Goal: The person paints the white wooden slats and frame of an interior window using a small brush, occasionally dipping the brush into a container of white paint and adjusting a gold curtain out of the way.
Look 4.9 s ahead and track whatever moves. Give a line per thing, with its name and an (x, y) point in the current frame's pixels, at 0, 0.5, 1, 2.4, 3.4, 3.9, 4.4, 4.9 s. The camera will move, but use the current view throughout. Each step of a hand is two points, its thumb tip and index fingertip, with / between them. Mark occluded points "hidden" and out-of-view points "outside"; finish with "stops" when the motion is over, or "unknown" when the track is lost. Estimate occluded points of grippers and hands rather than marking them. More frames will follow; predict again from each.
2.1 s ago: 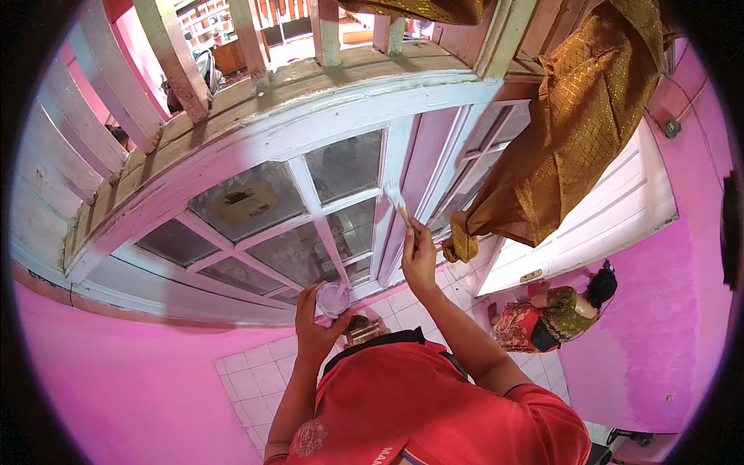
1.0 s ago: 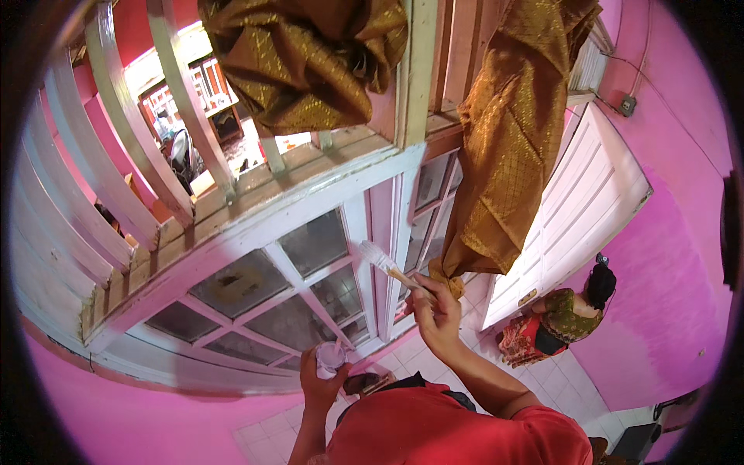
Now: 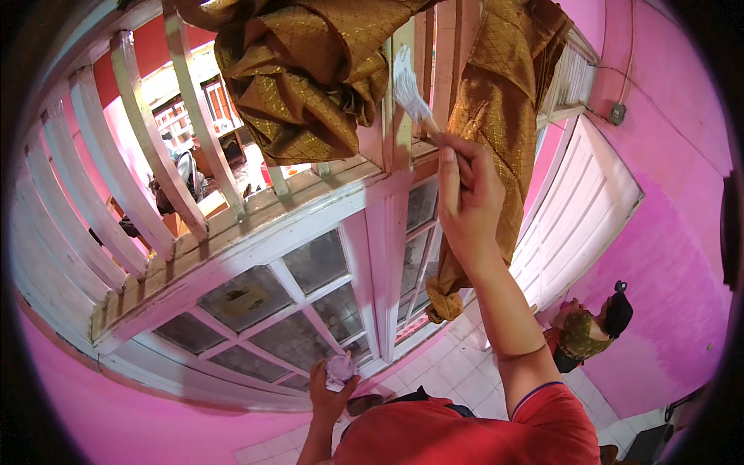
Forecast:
small wooden-handled paintbrush: (428, 124) (438, 113) (433, 122) (443, 135) (439, 191) (432, 199) (437, 138) (458, 80)
right hand: (445, 153)/(449, 141) (455, 137)/(457, 126) (451, 150)/(453, 138) (465, 140)/(462, 135) (456, 207)/(451, 200) (444, 212)/(444, 203) (451, 158)/(453, 151) (479, 99)/(476, 89)

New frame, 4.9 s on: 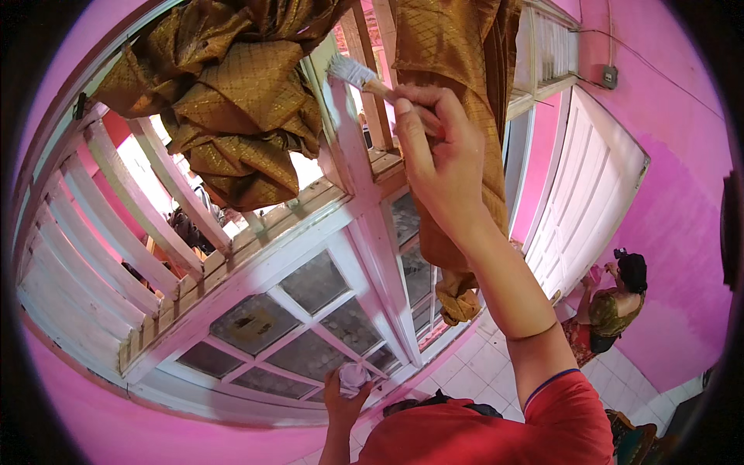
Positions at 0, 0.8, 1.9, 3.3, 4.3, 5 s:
small wooden-handled paintbrush: (384, 92) (385, 85) (400, 181) (366, 196) (374, 226) (357, 292)
left hand: (373, 386)/(344, 367) (370, 387)/(341, 371) (373, 387)/(346, 370) (371, 391)/(345, 374) (370, 391)/(346, 376) (363, 396)/(334, 379)
right hand: (408, 106)/(406, 95) (410, 101)/(411, 101) (414, 204)/(419, 196) (389, 225)/(383, 210) (390, 241)/(381, 227) (387, 302)/(381, 284)

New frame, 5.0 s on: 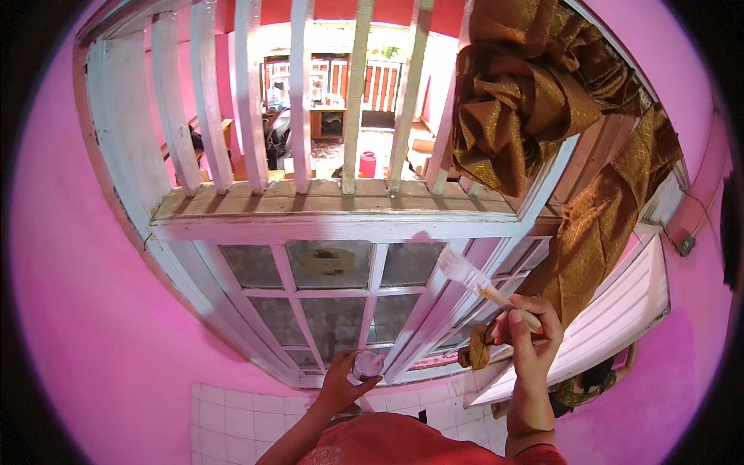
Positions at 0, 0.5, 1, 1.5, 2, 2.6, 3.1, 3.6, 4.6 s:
small wooden-handled paintbrush: (492, 293) (422, 321) (381, 335) (380, 332) (383, 327) (386, 327) (423, 264) (425, 121) hidden
small plastic cup of white paint: (366, 366) (354, 360) (350, 358) (351, 357) (350, 353) (339, 346) (340, 339) (328, 352) (293, 365)
left hand: (381, 382)/(362, 352) (370, 376)/(349, 345) (367, 370)/(343, 340) (369, 367)/(345, 338) (368, 365)/(345, 334) (358, 358)/(331, 330) (357, 353)/(332, 327) (348, 364)/(322, 341) (311, 375)/(285, 351)
right hand: (513, 313)/(514, 297) (454, 307)/(446, 307) (388, 326)/(387, 324) (387, 323)/(387, 322) (393, 316)/(390, 316) (412, 307)/(404, 312) (457, 254)/(440, 257) (467, 121)/(456, 112) unknown

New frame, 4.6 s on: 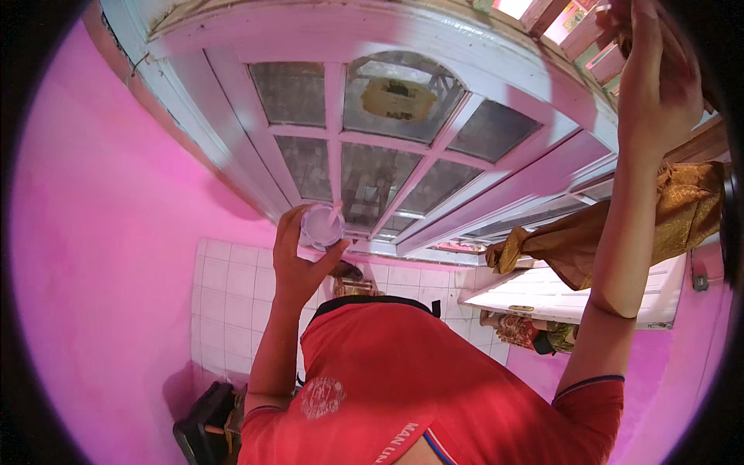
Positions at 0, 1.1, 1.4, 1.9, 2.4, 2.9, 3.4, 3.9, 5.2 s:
small wooden-handled paintbrush: hidden hidden hidden hidden hidden outside (553, 15) (549, 29) outside
left hand: (342, 244)/(314, 209) (348, 241)/(320, 211) (351, 241)/(322, 212) (351, 238)/(323, 209) (348, 239)/(320, 209) (347, 242)/(318, 213) (353, 244)/(324, 214) (358, 247)/(330, 216) (351, 242)/(324, 215)

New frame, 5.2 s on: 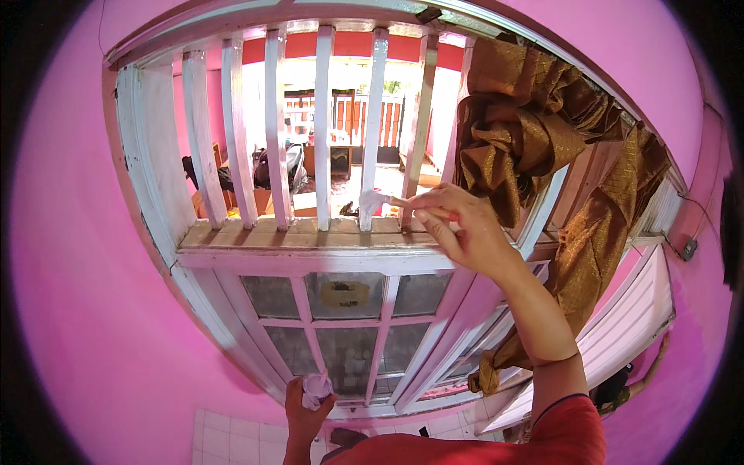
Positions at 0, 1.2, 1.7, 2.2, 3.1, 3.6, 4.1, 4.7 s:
small wooden-handled paintbrush: (401, 203) (400, 333) (408, 362) (425, 368) (420, 373) (411, 374) (412, 373) (404, 374)
small plastic cup of white paint: (316, 389) (325, 390) (351, 386) (365, 386) (363, 388) (358, 389) stops
left hand: (334, 399)/(310, 382) (345, 400)/(323, 381) (366, 397)/(349, 375) (377, 398)/(362, 373) (375, 400)/(362, 377) (373, 401)/(356, 378) (375, 401)/(360, 380) (370, 402)/(351, 380)
right hand: (418, 224)/(413, 211) (423, 340)/(417, 328) (426, 369)/(418, 360) (441, 379)/(432, 369) (440, 381)/(429, 372) (434, 380)/(421, 373) (435, 380)/(422, 373) (429, 380)/(417, 374)

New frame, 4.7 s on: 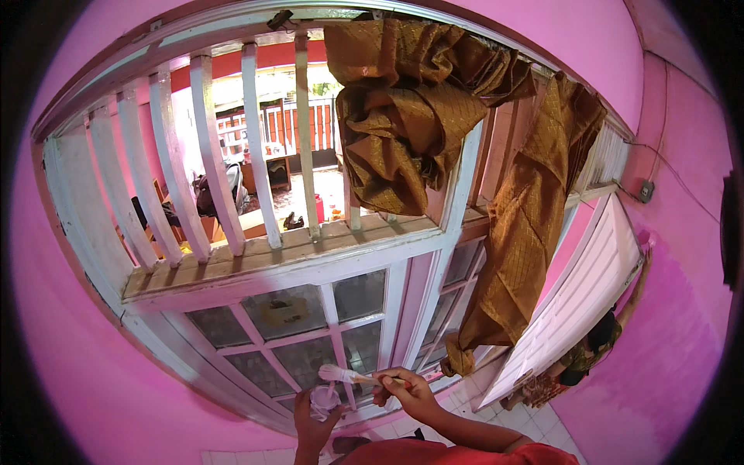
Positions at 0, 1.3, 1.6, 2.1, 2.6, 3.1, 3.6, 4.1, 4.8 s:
small wooden-handled paintbrush: (362, 378) (369, 380) (354, 380) (331, 384) (333, 387) (326, 389) stops
small plastic cup of white paint: (323, 401) (328, 386) (327, 384) (316, 391) (312, 389) (308, 395) stops
left hand: (342, 409)/(316, 392) (345, 395)/(320, 374) (344, 393)/(316, 374) (337, 395)/(308, 376) (333, 392)/(309, 378) (327, 397)/(305, 382) stops
right hand: (388, 379)/(375, 375) (394, 381)/(383, 376) (377, 389)/(367, 382) (354, 406)/(337, 392) (351, 400)/(346, 374) (416, 210)/(457, 181) (410, 54)/(447, 37) (431, 66)/(550, 64) (454, 59)/(498, 68)

